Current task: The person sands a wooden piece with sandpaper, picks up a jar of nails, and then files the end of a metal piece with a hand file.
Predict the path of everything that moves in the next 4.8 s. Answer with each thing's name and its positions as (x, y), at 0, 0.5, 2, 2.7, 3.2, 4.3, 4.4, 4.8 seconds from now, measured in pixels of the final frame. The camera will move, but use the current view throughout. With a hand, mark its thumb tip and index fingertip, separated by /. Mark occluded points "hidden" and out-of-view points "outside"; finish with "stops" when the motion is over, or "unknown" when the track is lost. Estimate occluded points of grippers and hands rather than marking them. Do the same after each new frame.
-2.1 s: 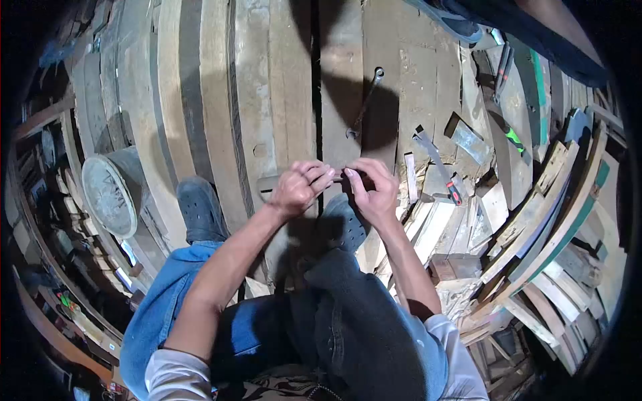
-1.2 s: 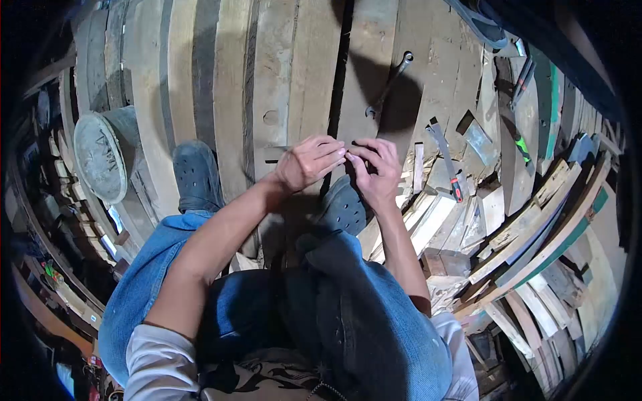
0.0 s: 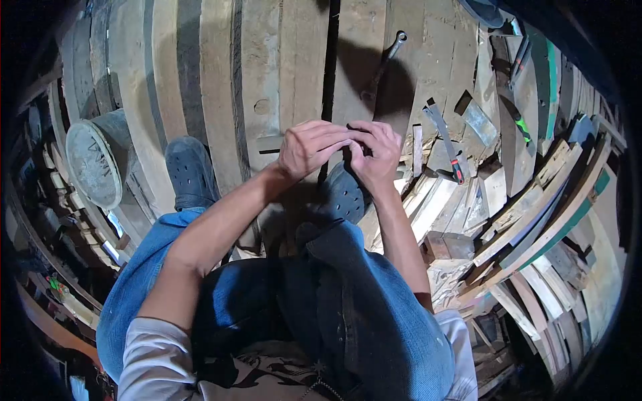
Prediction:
left hand: (343, 147)/(348, 136) (337, 141)/(346, 135) (342, 162)/(352, 155) (346, 160)/(352, 154) (341, 161)/(348, 156) (340, 161)/(348, 159) (344, 163)/(348, 160) (349, 160)/(355, 154)
right hand: (354, 142)/(352, 134) (350, 139)/(357, 131) (358, 155)/(363, 150) (358, 156)/(361, 153) (358, 153)/(361, 153) (436, 137)/(437, 132) (443, 140)/(453, 131) (442, 152)/(449, 146)

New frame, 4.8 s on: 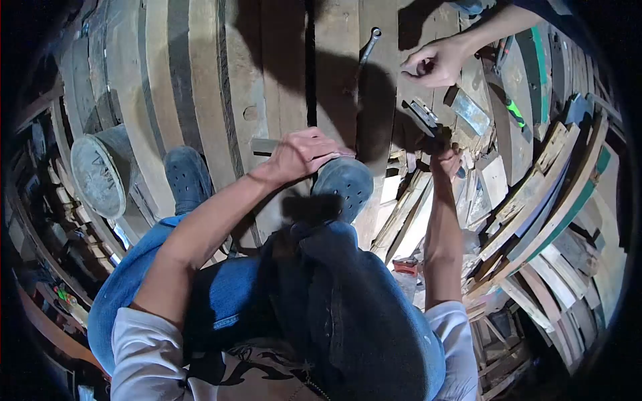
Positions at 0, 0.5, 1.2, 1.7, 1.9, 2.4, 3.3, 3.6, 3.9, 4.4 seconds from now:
flat hand file with red and black handle: (433, 138) (402, 182) (386, 173) (390, 169) (388, 164) (391, 161) stops
right hand: (436, 145)/(442, 139) (408, 191)/(417, 192) (388, 178)/(409, 179) (391, 173)/(413, 174) (389, 167)/(414, 168) (394, 165)/(413, 161) stops

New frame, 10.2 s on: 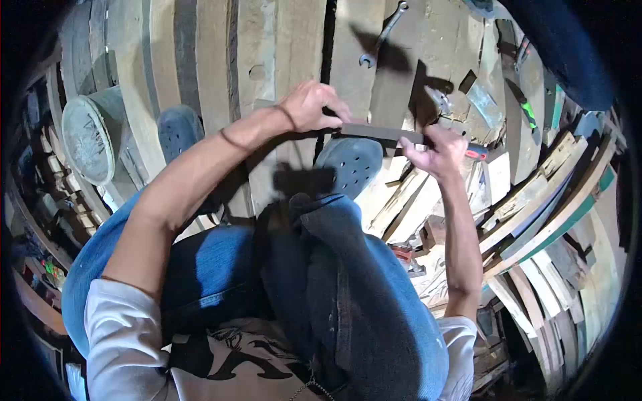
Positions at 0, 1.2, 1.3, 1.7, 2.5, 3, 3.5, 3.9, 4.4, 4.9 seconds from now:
right hand: (402, 138)/(428, 143) (399, 144)/(418, 153) (395, 147)/(421, 156) (392, 144)/(417, 150) (394, 145)/(420, 150) (397, 138)/(424, 141) (398, 135)/(428, 136) (401, 136)/(430, 135) (397, 133)/(428, 135) (393, 140)/(424, 142)

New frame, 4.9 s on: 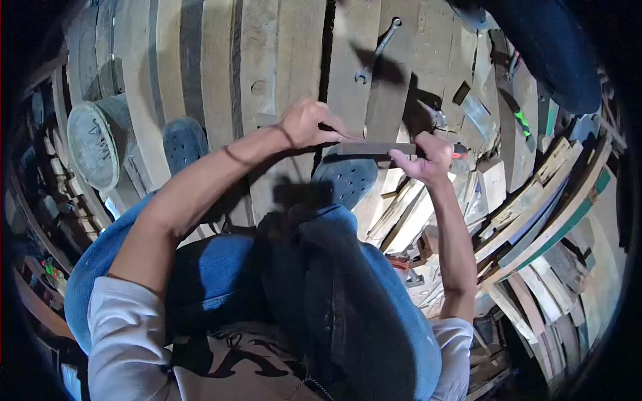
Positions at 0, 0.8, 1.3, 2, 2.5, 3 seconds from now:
flat hand file with red and black handle: (399, 148) (395, 148) (398, 144) (396, 142) (392, 137) (396, 145)
right hand: (387, 153)/(417, 154) (381, 149)/(411, 152) (395, 148)/(419, 157) (386, 145)/(419, 149) (394, 140)/(413, 153) (392, 147)/(415, 150)

